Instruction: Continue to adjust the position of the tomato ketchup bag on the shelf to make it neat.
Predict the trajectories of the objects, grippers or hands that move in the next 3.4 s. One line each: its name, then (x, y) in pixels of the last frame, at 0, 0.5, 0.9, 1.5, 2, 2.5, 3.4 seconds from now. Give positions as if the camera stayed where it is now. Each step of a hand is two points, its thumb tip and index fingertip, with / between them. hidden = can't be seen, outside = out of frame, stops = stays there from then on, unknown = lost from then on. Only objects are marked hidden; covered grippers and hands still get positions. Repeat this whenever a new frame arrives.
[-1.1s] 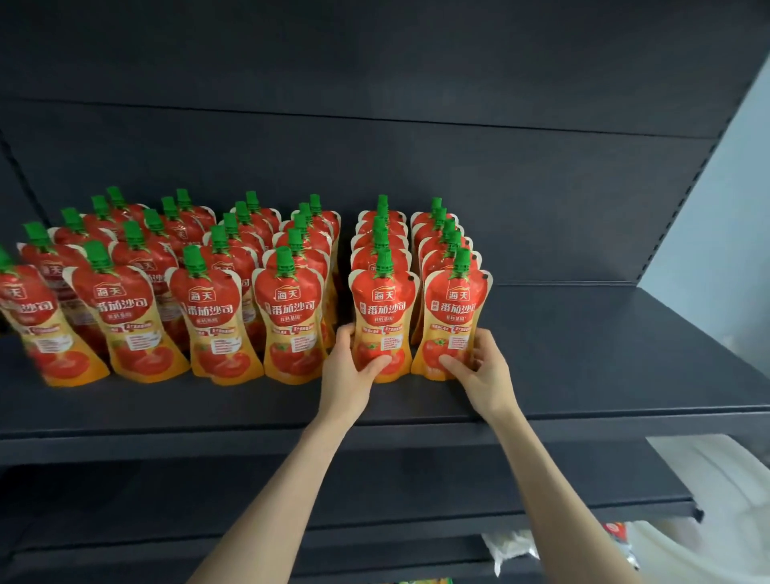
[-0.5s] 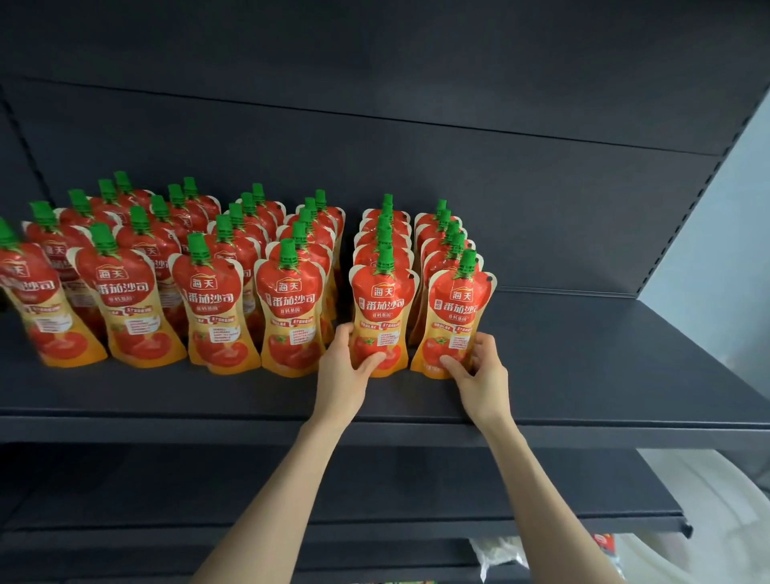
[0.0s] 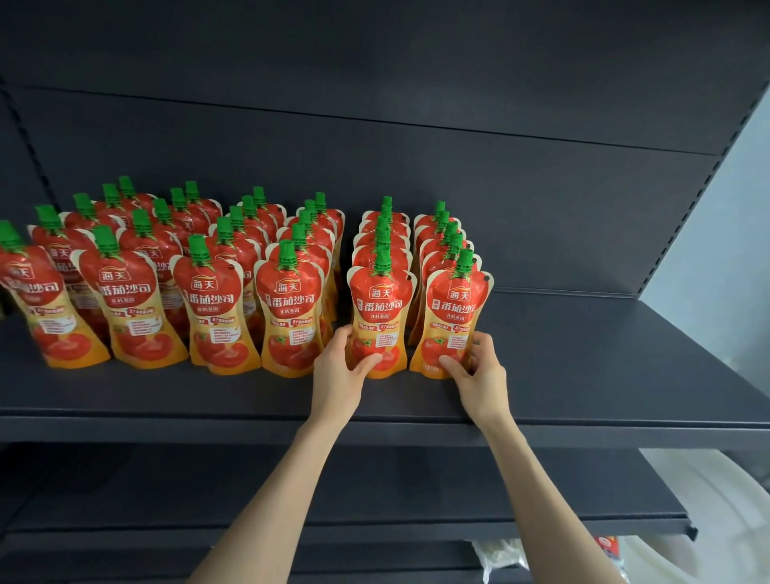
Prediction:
left hand: (382, 349)/(357, 324) (381, 350)/(356, 323) (381, 350)/(358, 323) (367, 356)/(349, 334) (309, 359)/(267, 334) (304, 356)/(261, 328) (300, 358)/(267, 332)
right hand: (439, 352)/(459, 337) (442, 352)/(460, 335) (441, 353)/(461, 335) (438, 360)/(466, 333) (374, 355)/(404, 327) (361, 352)/(402, 328) (366, 354)/(400, 330)

